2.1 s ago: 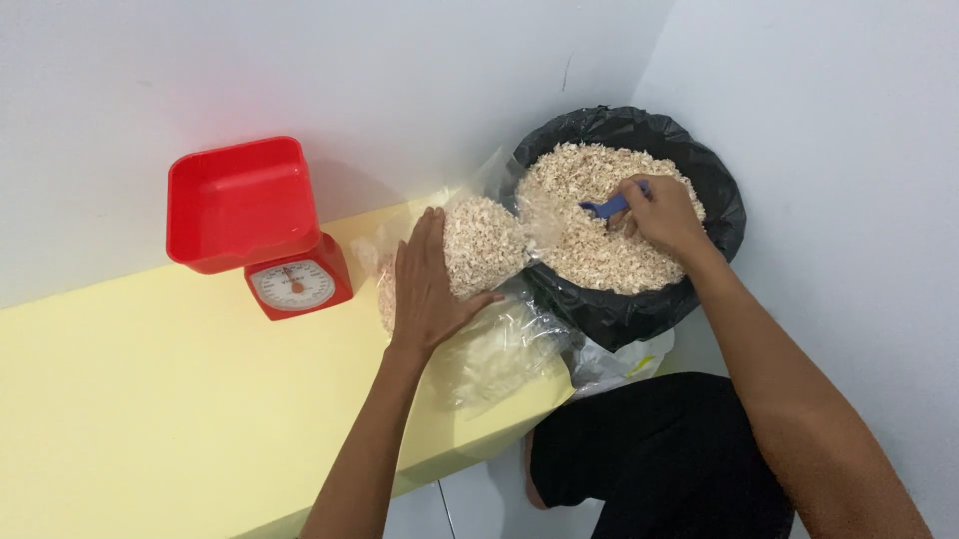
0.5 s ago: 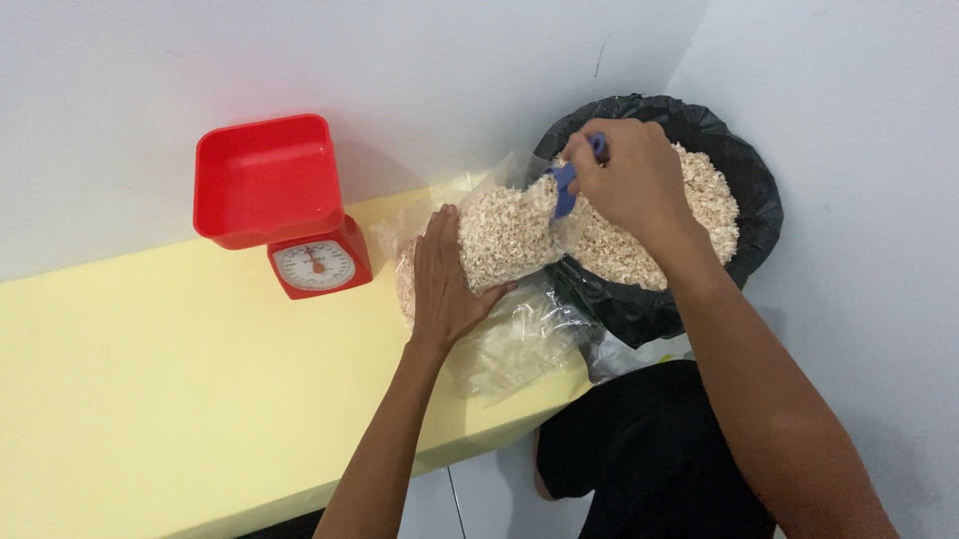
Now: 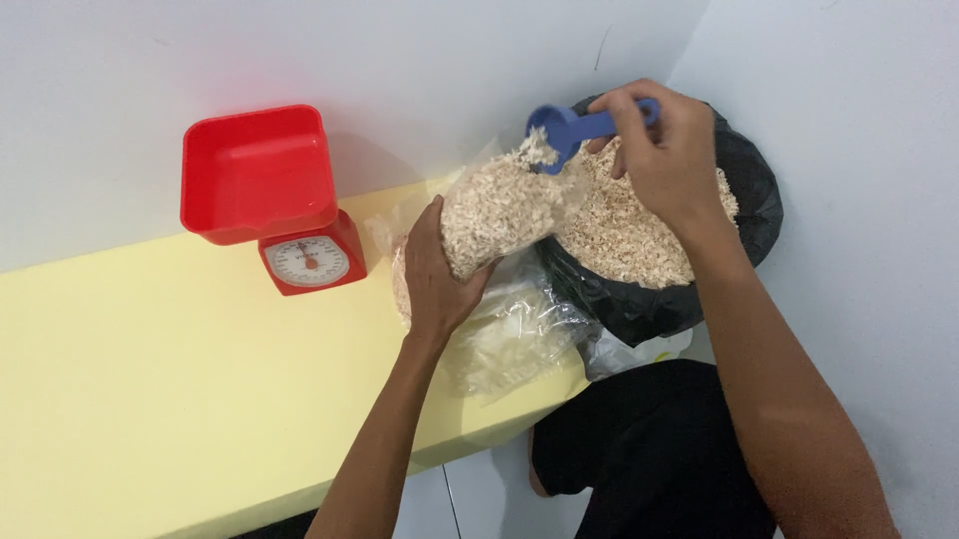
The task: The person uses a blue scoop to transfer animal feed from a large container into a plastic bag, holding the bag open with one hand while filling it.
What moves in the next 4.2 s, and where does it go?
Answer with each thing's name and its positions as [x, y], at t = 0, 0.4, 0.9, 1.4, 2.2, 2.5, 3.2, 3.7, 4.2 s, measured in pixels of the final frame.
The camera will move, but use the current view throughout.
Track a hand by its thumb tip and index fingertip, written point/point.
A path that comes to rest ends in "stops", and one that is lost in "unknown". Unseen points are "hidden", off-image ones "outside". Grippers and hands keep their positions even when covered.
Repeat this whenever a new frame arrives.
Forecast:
blue plastic scoop: [577, 129] [647, 102] [635, 189] [626, 219] stops
clear plastic bag of feed: [491, 219] [461, 202] [429, 196] [447, 268] [376, 294] [353, 304] [352, 280] [372, 274] [356, 277]
left hand: [501, 258]/[439, 200] [484, 248]/[408, 209] [450, 254]/[363, 210] [417, 308]/[394, 225] [367, 329]/[317, 261] [284, 326]/[270, 254] [283, 269]/[289, 234] [401, 342]/[316, 284] [393, 353]/[297, 280]
right hand: [607, 101]/[594, 106] [723, 75]/[688, 85] [648, 192]/[643, 190] [490, 286]/[472, 224] [405, 347]/[396, 241] [401, 321]/[382, 202] [352, 245]/[352, 204] [395, 351]/[396, 278] [386, 356]/[387, 264]

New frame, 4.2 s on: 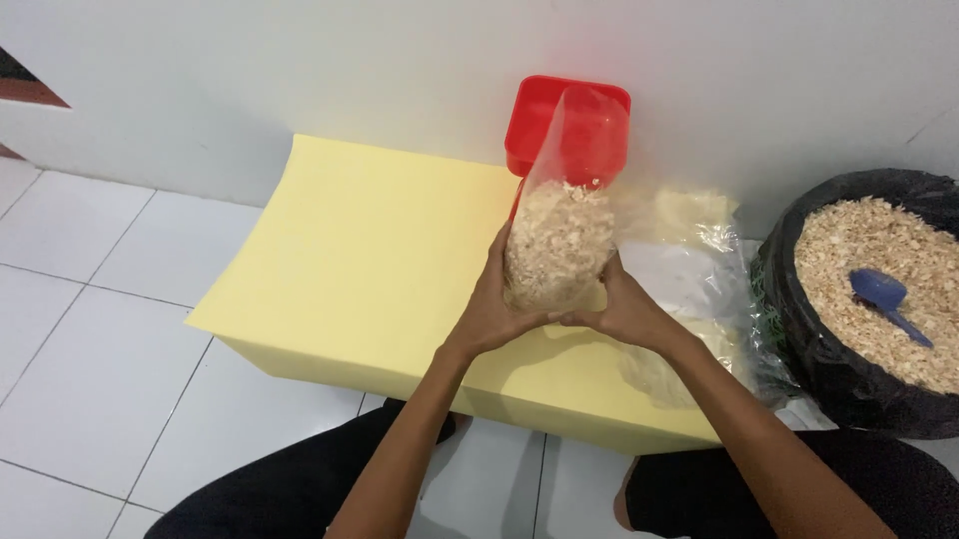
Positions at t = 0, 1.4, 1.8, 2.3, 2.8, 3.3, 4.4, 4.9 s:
blue plastic scoop: [886, 301] [886, 301] [886, 301] [886, 301] [886, 301] [886, 301] [845, 242] outside
clear plastic bag of feed: [562, 240] [566, 276] [584, 262] [668, 236] [694, 239] [693, 244] [695, 252] [699, 254]
left hand: [568, 320]/[513, 221] [541, 331]/[504, 270] [571, 322]/[515, 271] [635, 277]/[599, 227] [667, 323]/[629, 213] [660, 308]/[632, 220] [661, 316]/[636, 225] [664, 317]/[641, 224]
right hand: [556, 319]/[588, 239] [620, 318]/[655, 235] [660, 241]/[644, 206] [770, 221]/[755, 232] [873, 177]/[840, 191] [948, 282]/[958, 288] [881, 273]/[864, 266] outside

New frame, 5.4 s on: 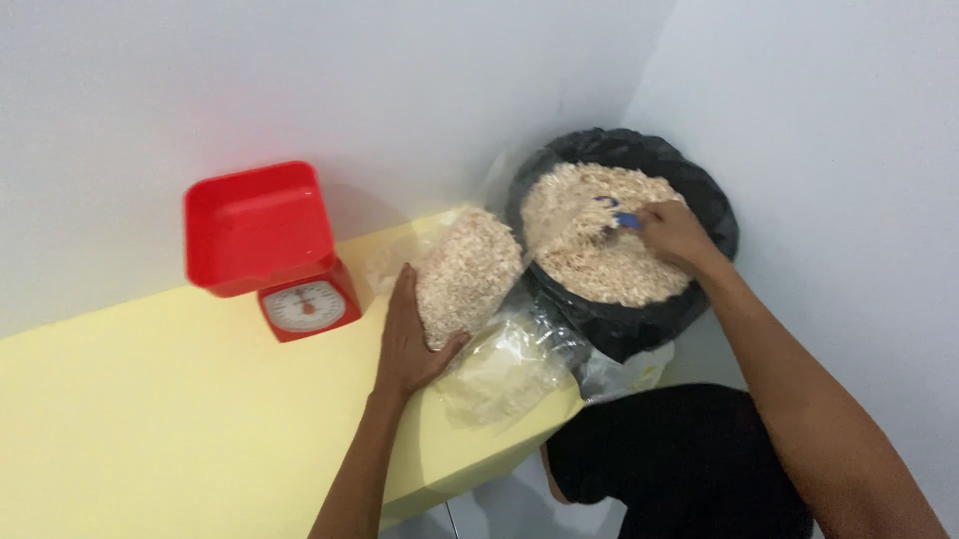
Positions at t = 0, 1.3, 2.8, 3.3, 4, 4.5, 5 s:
blue plastic scoop: [622, 219] [535, 201] [600, 230] [635, 175] [523, 201] [541, 183] [675, 196]
right hand: [645, 217]/[639, 232] [557, 188]/[555, 172] [621, 203]/[616, 210] [686, 155]/[674, 158] [555, 171]/[548, 170] [582, 170]/[571, 166] [699, 183]/[691, 184]

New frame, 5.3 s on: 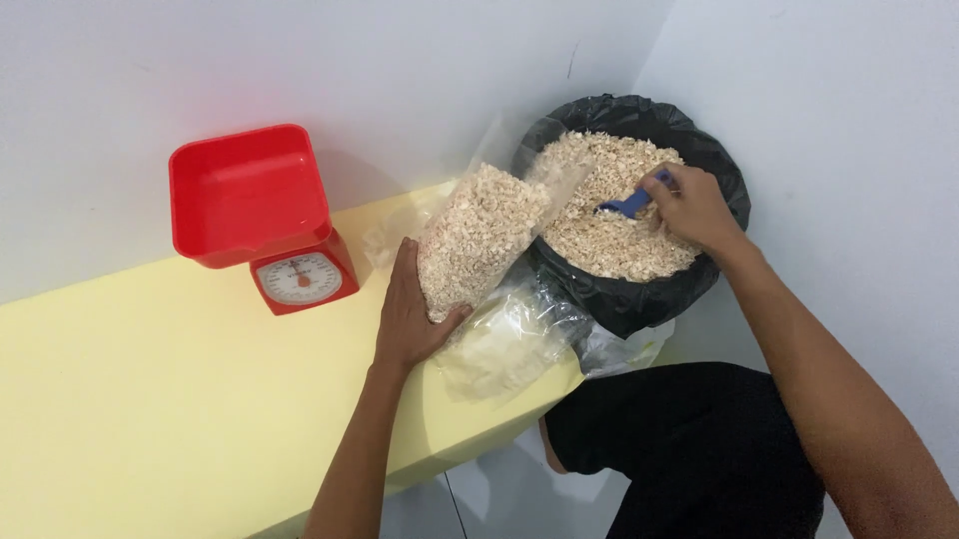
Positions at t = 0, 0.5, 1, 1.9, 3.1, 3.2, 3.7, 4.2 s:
blue plastic scoop: [631, 205] [646, 150] [549, 151] [664, 110] [634, 175] [647, 158] [528, 147] [543, 131]
right hand: [651, 179]/[643, 189] [701, 135]/[689, 136] [588, 123]/[575, 119] [730, 90]/[713, 93] [682, 147]/[665, 160] [704, 133]/[678, 145] [551, 109]/[540, 121] [579, 100]/[565, 107]

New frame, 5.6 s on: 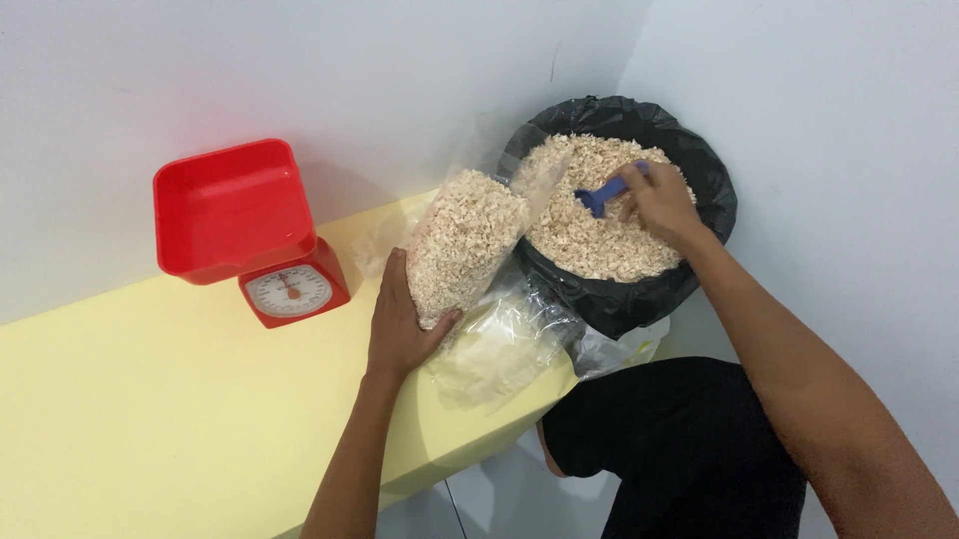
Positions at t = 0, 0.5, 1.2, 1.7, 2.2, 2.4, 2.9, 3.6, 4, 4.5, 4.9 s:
blue plastic scoop: [602, 196] [630, 144] [531, 148] [590, 217] [597, 196] [606, 187] [620, 129] [527, 183] [455, 204] [449, 200] [430, 208]
clear plastic bag of feed: [466, 243] [468, 242] [465, 244] [465, 242] [465, 241] [464, 242] [464, 242] [461, 246] [449, 261] [424, 264] [434, 260]
left hand: [462, 315]/[402, 254] [464, 316]/[405, 255] [463, 318]/[403, 257] [463, 316]/[404, 254] [461, 314]/[401, 254] [461, 316]/[401, 255] [461, 315]/[404, 256] [461, 320]/[399, 257] [484, 334]/[386, 250] [464, 330]/[365, 267] [469, 305]/[368, 249]
right hand: [626, 165]/[618, 186] [688, 124]/[659, 129] [576, 109]/[551, 119] [608, 173]/[606, 194] [610, 177]/[603, 189] [641, 160]/[630, 172] [677, 107]/[653, 109] [546, 142]/[534, 164] [476, 160]/[466, 175] [470, 168]/[453, 180] [444, 194]/[426, 198]

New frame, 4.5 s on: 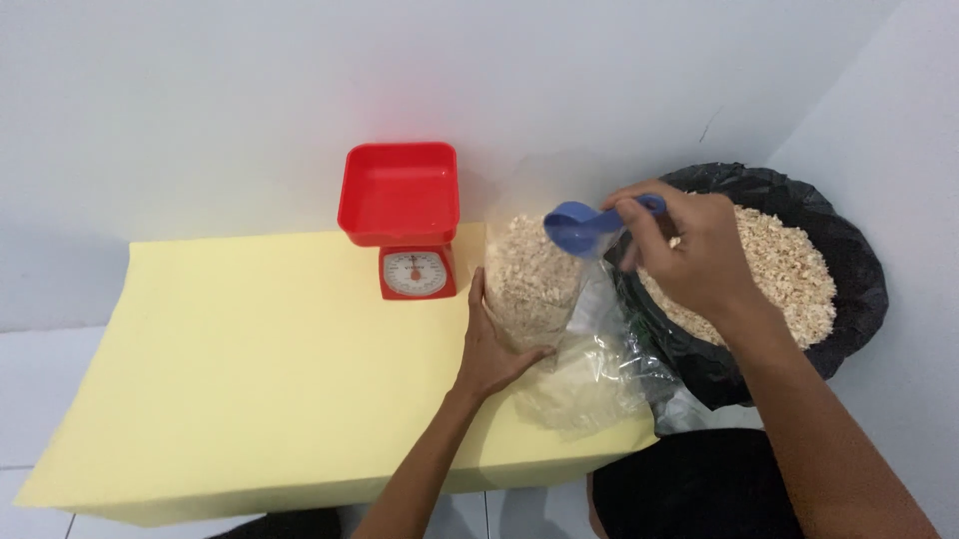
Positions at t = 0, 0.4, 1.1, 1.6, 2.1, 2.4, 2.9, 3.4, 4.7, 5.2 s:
blue plastic scoop: [593, 226] [576, 229] [790, 165] [769, 236] [736, 254] [772, 224] [697, 192] [705, 186] [749, 240] [760, 185]
clear plastic bag of feed: [535, 279] [548, 278] [536, 270] [529, 271] [539, 262] [575, 264] [582, 270] [580, 270] [584, 269] [588, 271]
left hand: [556, 351]/[481, 267] [569, 329]/[492, 251] [562, 342]/[505, 268] [556, 343]/[503, 280] [570, 334]/[498, 257] [578, 336]/[530, 249] [583, 341]/[536, 254] [580, 339]/[534, 255] [572, 337]/[538, 254] [574, 339]/[543, 255]
right hand: [623, 203]/[602, 210] [595, 220]/[574, 220] [890, 153]/[842, 155] [806, 219]/[783, 223] [780, 234]/[758, 246] [842, 221]/[805, 223] [782, 164]/[739, 171] [785, 166]/[739, 167] [811, 229]/[779, 235] [847, 180]/[806, 178]

